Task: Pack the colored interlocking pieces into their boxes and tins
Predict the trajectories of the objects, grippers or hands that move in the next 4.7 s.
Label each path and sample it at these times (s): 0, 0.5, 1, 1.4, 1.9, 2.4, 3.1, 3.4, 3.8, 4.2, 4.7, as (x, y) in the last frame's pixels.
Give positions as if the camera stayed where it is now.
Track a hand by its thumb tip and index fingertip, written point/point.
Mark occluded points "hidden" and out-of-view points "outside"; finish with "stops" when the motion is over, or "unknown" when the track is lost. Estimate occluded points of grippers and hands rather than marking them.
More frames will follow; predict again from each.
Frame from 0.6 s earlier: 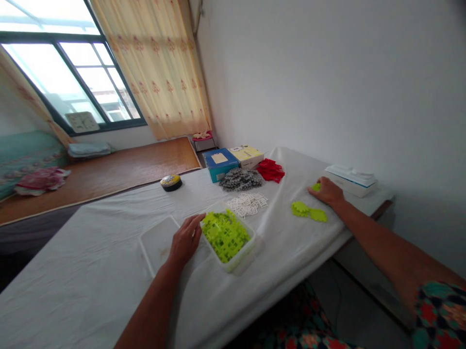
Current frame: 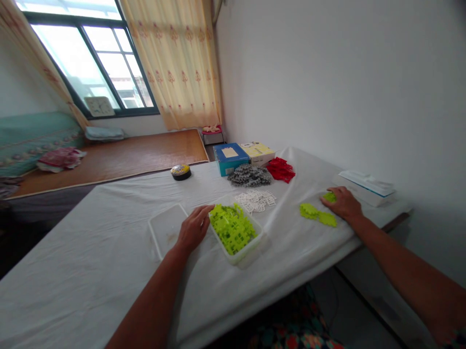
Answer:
clear plastic lid: (168, 229) (168, 229) (168, 229) (168, 229) (168, 229) (168, 229) (168, 229) (168, 229) (168, 229) (175, 233) (150, 216)
bunch of green interlocking pieces: (330, 198) (299, 182) (224, 218) hidden hidden hidden hidden hidden hidden hidden hidden
bunch of green interlocking pieces: (318, 215) (318, 215) (318, 215) (318, 215) (309, 209) (310, 203) (225, 210) hidden hidden hidden hidden
left hand: (207, 217)/(215, 207) (211, 218)/(218, 208) (209, 218)/(217, 206) (208, 218)/(217, 209) (208, 218)/(216, 209) (208, 218)/(216, 209) (207, 217)/(216, 209) (207, 218)/(216, 210) (201, 216)/(209, 212) (191, 232)/(189, 233) (167, 227)/(165, 225)
right hand: (323, 198)/(328, 191) (291, 186)/(295, 183) (232, 215)/(225, 209) (262, 217)/(255, 211) (303, 212)/(304, 202) (309, 206)/(307, 200) (230, 207)/(228, 199) (225, 231)/(218, 223) (229, 219)/(223, 213) (256, 213)/(250, 206) (269, 223)/(260, 218)

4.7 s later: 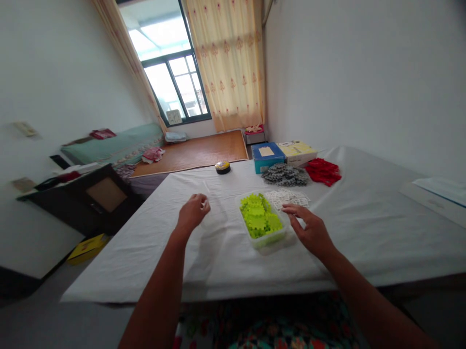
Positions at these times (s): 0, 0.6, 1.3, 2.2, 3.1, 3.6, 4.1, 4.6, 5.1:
clear plastic container: (261, 221) (261, 221) (264, 223) (259, 218) (368, 164) stops
clear plastic lid: (198, 196) (231, 189) (261, 213) (258, 210) (368, 158) (370, 157) stops
left hand: (208, 205)/(207, 203) (229, 212)/(224, 207) (238, 225)/(237, 224) (249, 226)/(236, 214) (272, 207)/(278, 198) (271, 206)/(278, 199) (271, 208)/(281, 203) (258, 196)/(263, 189) (239, 194)/(242, 188)
right hand: (291, 217)/(283, 212) (279, 214)/(272, 204) (284, 217)/(283, 208) (287, 222)/(284, 209) (383, 153)/(395, 150) unknown

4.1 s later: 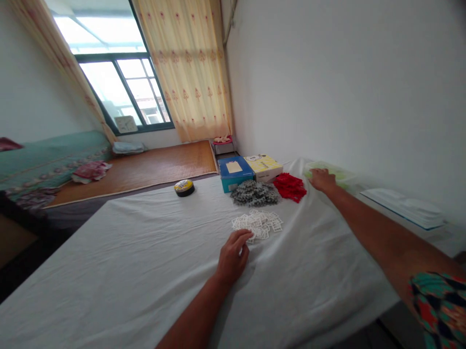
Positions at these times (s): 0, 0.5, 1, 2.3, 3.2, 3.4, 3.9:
teal cardboard box: (237, 180) (237, 180) (237, 180) (230, 182) (197, 210) stops
blue box lid with label: (234, 167) (234, 167) (234, 167) (232, 168) (199, 185) (206, 171) (262, 179)
left hand: (244, 245)/(254, 236) (227, 236)/(233, 224) (203, 231)/(207, 221) (204, 239)/(214, 232) (196, 234)/(201, 221) (194, 232)/(193, 215) (187, 227)/(188, 219)
right hand: (307, 177)/(309, 173) (263, 210)/(260, 209) (251, 217)/(250, 212) (239, 179)/(239, 172) (202, 195)/(199, 191) (213, 174)/(214, 169) (289, 212)/(288, 205)

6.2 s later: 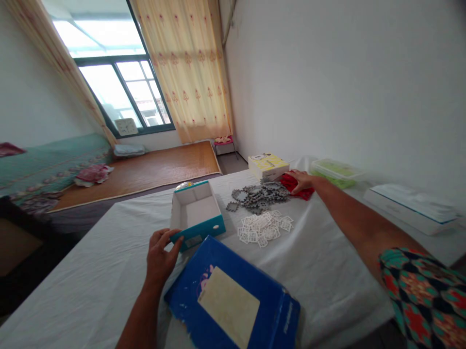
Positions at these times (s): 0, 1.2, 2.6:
bunch of red interlocking pieces: (295, 184) (292, 183) (200, 205)
right hand: (293, 195)/(285, 174) (293, 193)/(292, 177) (196, 192)/(203, 183)

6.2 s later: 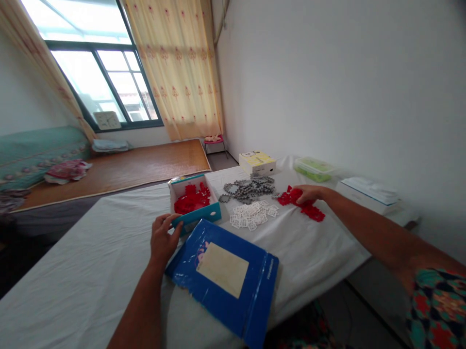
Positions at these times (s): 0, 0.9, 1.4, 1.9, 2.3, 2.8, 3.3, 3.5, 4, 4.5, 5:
bunch of red interlocking pieces: (292, 195) (201, 184) hidden hidden hidden hidden hidden hidden hidden hidden hidden
bunch of red interlocking pieces: hidden (284, 198) (284, 198) (284, 198) (282, 197) (295, 193) (294, 194) (288, 193) (185, 196) hidden hidden
right hand: (298, 205)/(291, 196) (193, 186)/(193, 179) (272, 194)/(268, 190) (266, 186)/(265, 177) (285, 206)/(279, 194) (292, 197)/(290, 189) (290, 201)/(291, 196) (284, 198)/(285, 192) (193, 181)/(197, 177) (290, 192)/(290, 193) (302, 213)/(302, 206)

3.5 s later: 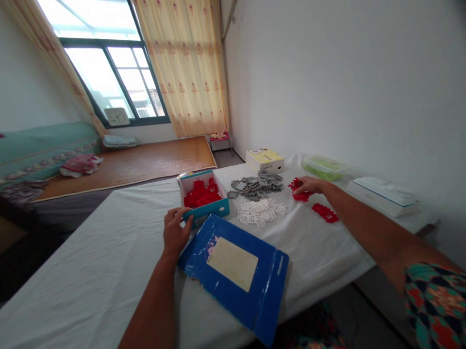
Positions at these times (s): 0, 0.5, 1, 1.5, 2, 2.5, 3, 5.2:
teal cardboard box: (203, 197) (203, 198) (203, 197) (204, 195) (204, 196) (202, 199) (202, 201) (208, 210)
blue box lid with label: (233, 264) (233, 264) (233, 264) (233, 264) (233, 264) (233, 264) (233, 264) (200, 183)
bunch of red interlocking pieces: (299, 190) (200, 189) hidden hidden hidden hidden hidden hidden
bunch of red interlocking pieces: (325, 212) (325, 212) (325, 212) (324, 208) (334, 203) (231, 193) hidden hidden
left hand: (191, 217)/(191, 210) (190, 218)/(191, 211) (191, 217)/(191, 210) (191, 217)/(190, 210) (191, 217)/(190, 210) (191, 219)/(192, 211) (190, 219)/(193, 212) (184, 210)/(182, 200)
right hand: (293, 195)/(293, 190) (203, 176)/(206, 172) (299, 190)/(298, 191) (310, 211)/(311, 204) (320, 207)/(323, 196) (234, 186)/(238, 174) (228, 199)/(226, 200) (222, 188)/(221, 175)

